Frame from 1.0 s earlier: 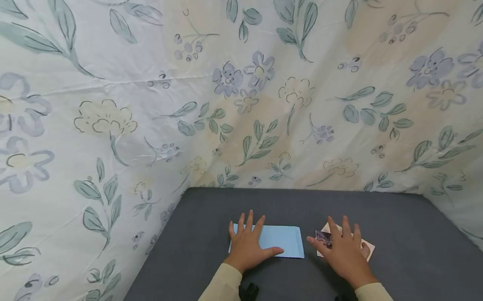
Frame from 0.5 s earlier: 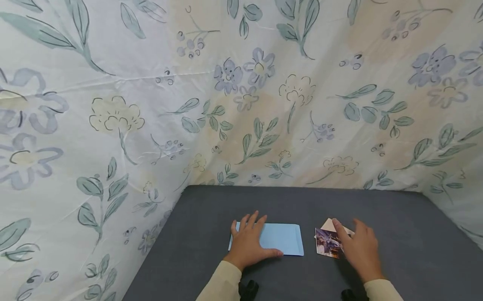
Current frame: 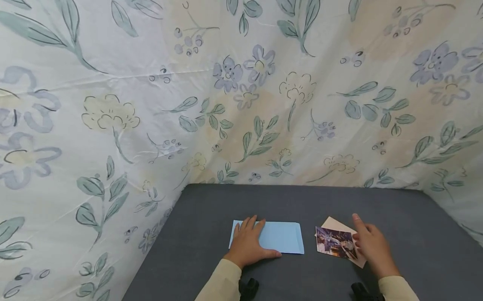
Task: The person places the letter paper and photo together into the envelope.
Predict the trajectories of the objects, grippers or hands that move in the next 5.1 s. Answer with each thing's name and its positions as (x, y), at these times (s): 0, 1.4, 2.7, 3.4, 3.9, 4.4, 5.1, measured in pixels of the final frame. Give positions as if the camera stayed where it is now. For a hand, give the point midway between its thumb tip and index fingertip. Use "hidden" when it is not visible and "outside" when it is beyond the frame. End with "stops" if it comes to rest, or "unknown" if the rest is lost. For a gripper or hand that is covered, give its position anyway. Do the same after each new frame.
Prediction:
colorful photo: (336, 243) (323, 241) (316, 241) (315, 243) (315, 242) (314, 242) (307, 248)
right hand: (363, 221) (341, 232) (332, 234) (331, 236) (329, 239) (331, 242) (324, 249)

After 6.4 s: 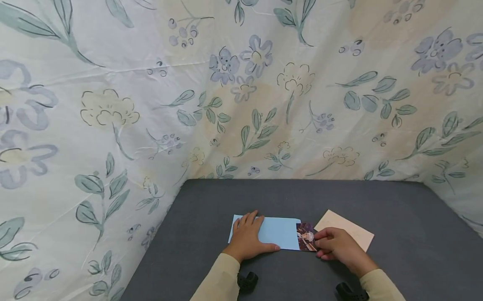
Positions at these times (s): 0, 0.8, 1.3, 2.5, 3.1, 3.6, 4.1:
colorful photo: (306, 237) (303, 235) (303, 236) (299, 232) (298, 230) (297, 228) hidden
right hand: (316, 243) (313, 241) (311, 242) (305, 239) (302, 240) stops

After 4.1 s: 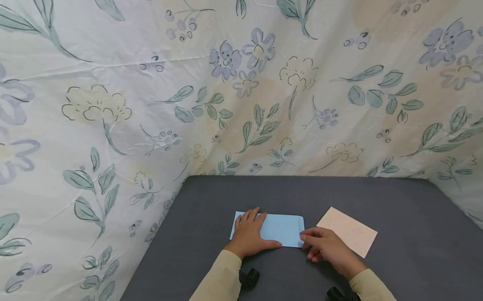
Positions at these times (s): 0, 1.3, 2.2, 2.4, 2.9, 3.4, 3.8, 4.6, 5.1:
peach letter paper: (347, 231) (347, 231) (347, 231) (346, 231) (345, 228) (346, 225) (343, 221) (333, 219) (331, 220)
right hand: (301, 237) (352, 214) (373, 218) (372, 221) (369, 228) (368, 220) (365, 216) (351, 216) (350, 216)

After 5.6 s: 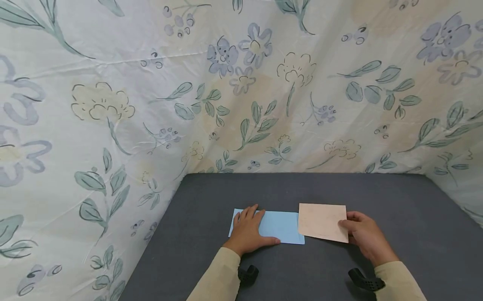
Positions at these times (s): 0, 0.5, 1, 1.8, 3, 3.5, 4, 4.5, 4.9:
peach letter paper: (323, 222) (322, 227) (323, 232) (322, 231) stops
right hand: (342, 217) (340, 222) (339, 229) (340, 222) (338, 221) stops

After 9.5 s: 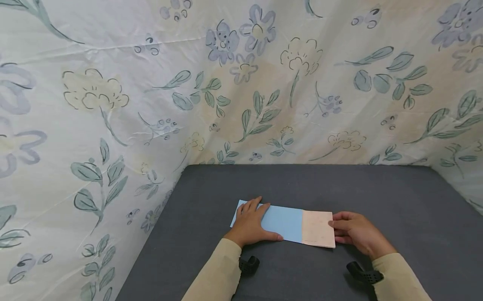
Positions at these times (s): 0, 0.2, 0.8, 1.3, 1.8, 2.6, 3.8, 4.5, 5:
peach letter paper: (318, 228) (317, 229) (314, 232) (313, 232) (312, 231) (307, 233) (306, 232) (305, 231) (308, 226)
right hand: (330, 222) (329, 223) (327, 230) (325, 230) (323, 228) (318, 232) (314, 230) (314, 229) (316, 224)

